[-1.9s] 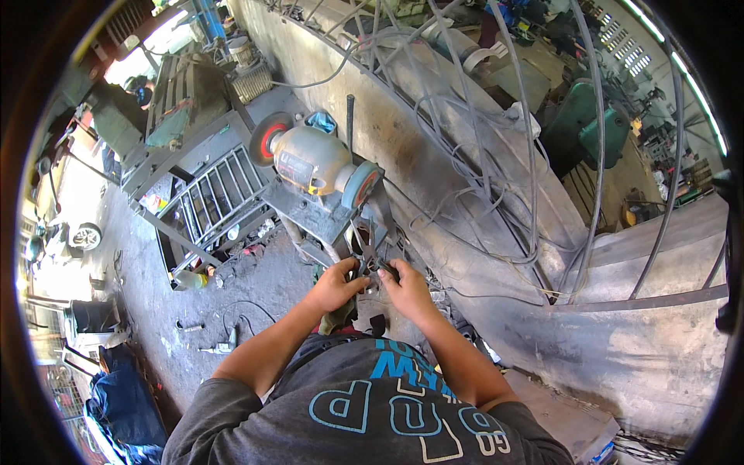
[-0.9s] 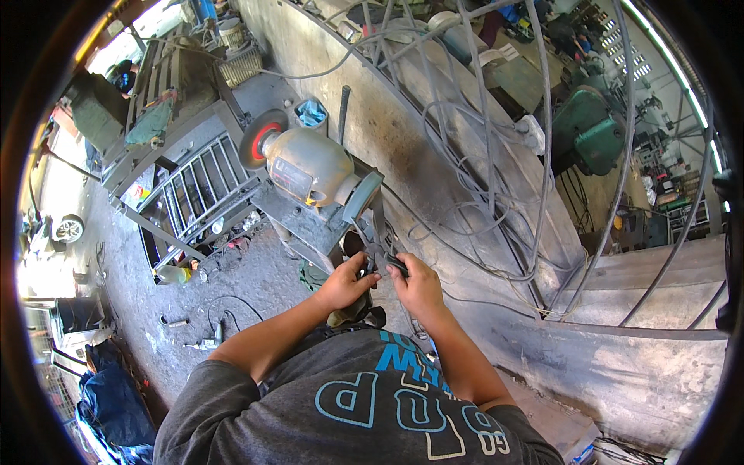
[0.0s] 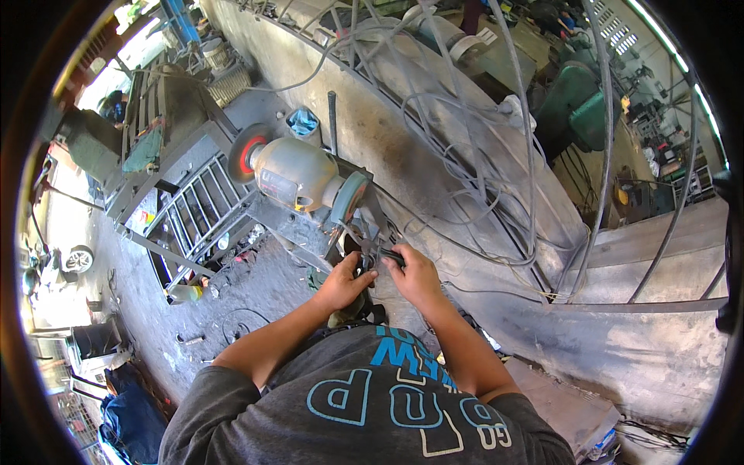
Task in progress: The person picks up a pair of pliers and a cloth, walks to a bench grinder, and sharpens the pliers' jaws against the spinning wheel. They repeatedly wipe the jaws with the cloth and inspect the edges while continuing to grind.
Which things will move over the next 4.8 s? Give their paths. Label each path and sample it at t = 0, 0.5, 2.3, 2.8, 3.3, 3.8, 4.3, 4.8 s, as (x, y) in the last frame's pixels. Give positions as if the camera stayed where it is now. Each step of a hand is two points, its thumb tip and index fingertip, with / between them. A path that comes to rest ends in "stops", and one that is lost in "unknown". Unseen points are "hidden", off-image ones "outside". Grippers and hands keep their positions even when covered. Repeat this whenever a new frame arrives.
right hand: (387, 260)/(396, 250) (387, 257)/(396, 248) (391, 251)/(403, 243) (389, 253)/(402, 245) (390, 276)/(405, 264) (391, 271)/(405, 259) (390, 254)/(404, 246) (389, 254)/(403, 248)

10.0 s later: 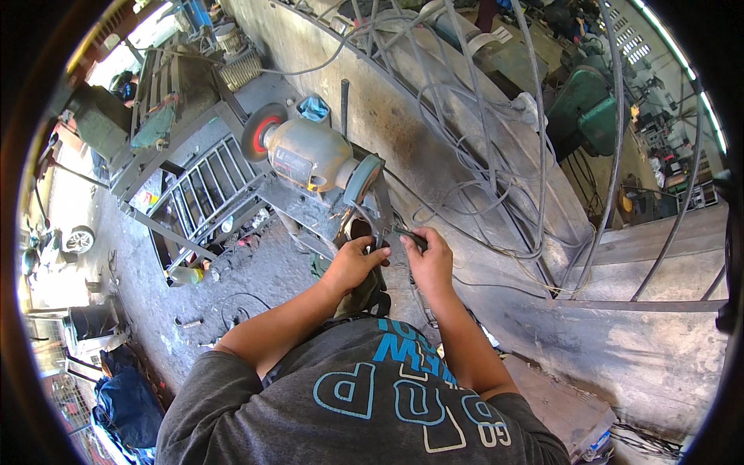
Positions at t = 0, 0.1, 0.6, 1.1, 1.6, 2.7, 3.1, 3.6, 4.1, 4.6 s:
olive green cloth: (358, 295) (359, 295) (362, 289) (364, 292) (364, 291) (354, 298) (354, 299) (358, 298) (370, 294) (385, 290)
left hand: (389, 251)/(384, 250) (386, 251)/(382, 249) (386, 247)/(385, 243) (383, 250)/(386, 244) (382, 250)/(389, 245) (381, 255)/(377, 252) (383, 252)/(373, 253) (384, 246)/(372, 254) (390, 238)/(386, 253) (403, 227)/(401, 247)
right hand: (405, 239)/(418, 234) (404, 240)/(417, 234) (404, 247)/(417, 237) (391, 264)/(405, 251) (389, 268)/(402, 255) (406, 248)/(414, 243) (404, 247)/(410, 243) (402, 247)/(406, 247) (403, 243)/(401, 247) (403, 241)/(399, 247)

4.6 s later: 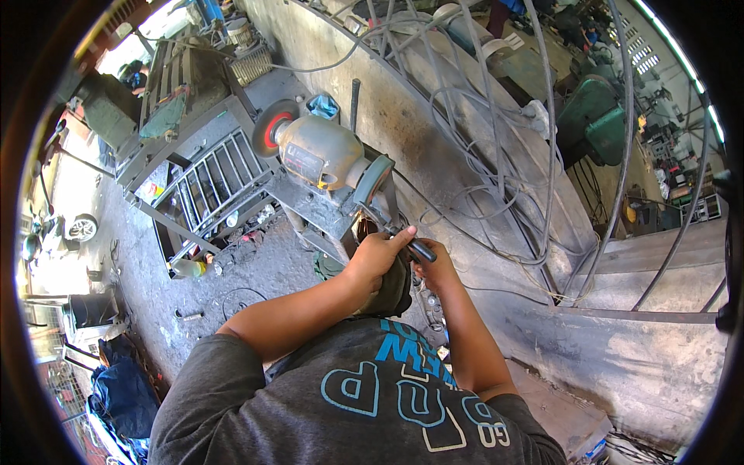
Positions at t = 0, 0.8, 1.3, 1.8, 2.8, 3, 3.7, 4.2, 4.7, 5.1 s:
olive green cloth: (391, 291) (408, 289) (416, 290) (426, 285) (422, 288) (422, 289) (423, 287) (423, 287) (417, 290) (410, 293)
left hand: (411, 228)/(409, 249) (425, 227)/(424, 245) (423, 227)/(432, 244) (419, 221)/(433, 235) (415, 227)/(427, 245) (414, 228)/(424, 243) (417, 226)/(425, 240) (416, 227)/(425, 242) (409, 231)/(417, 244) (404, 237)/(411, 247)

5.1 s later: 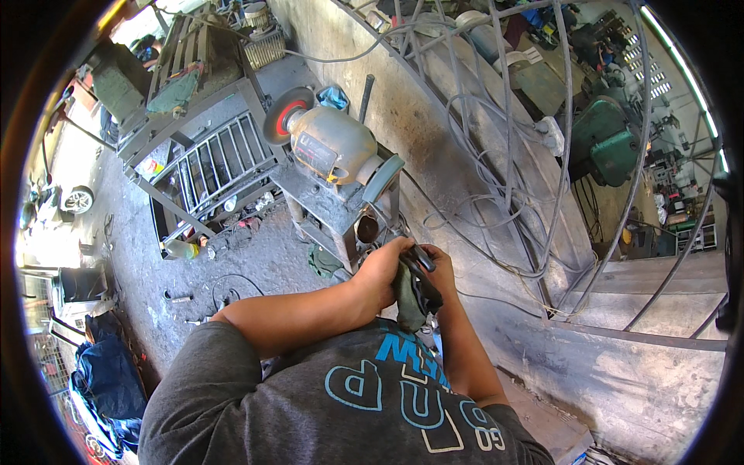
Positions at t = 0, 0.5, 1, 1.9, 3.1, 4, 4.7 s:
long-nose pliers with dark handles: (399, 235) (398, 237) (399, 237) (394, 231) (443, 264) (449, 272) (431, 268)
olive green cloth: (412, 295) (399, 300) (395, 299) (377, 299) (407, 285) hidden hidden
left hand: (410, 239)/(416, 250) (400, 246)/(408, 257) (397, 249)/(407, 261) (384, 257)/(387, 266) (418, 290)/(418, 273) (431, 307)/(426, 291) (422, 303)/(420, 290)
right hand: (413, 251)/(412, 250) (412, 250)/(410, 253) (416, 248)/(416, 248) (414, 252)/(422, 246) (454, 307)/(461, 285) (436, 316)/(444, 296) (427, 321)/(440, 298)

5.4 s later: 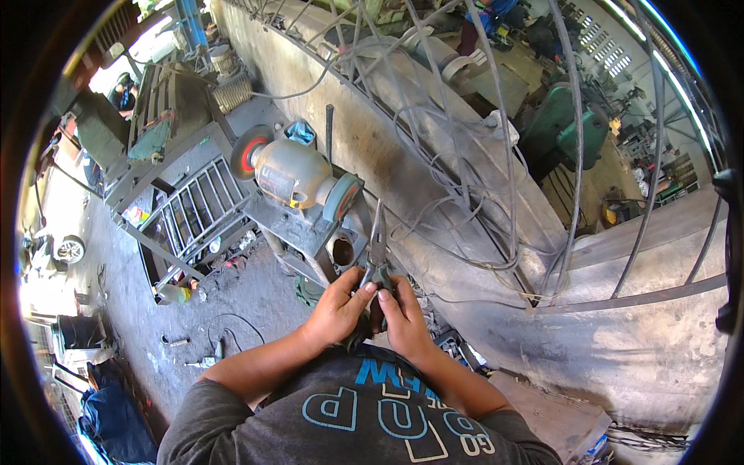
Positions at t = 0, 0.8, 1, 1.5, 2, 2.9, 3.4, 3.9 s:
long-nose pliers with dark handles: (377, 255) (323, 261) stops
left hand: (372, 285)/(370, 285) (311, 280)/(310, 286) (309, 279)/(309, 285) (306, 278)/(305, 284) (307, 277)/(305, 282) stops
right hand: (381, 295)/(373, 291) (315, 288)/(318, 290) (314, 288)/(317, 290) (310, 285)/(316, 291) (310, 283)/(317, 285) stops

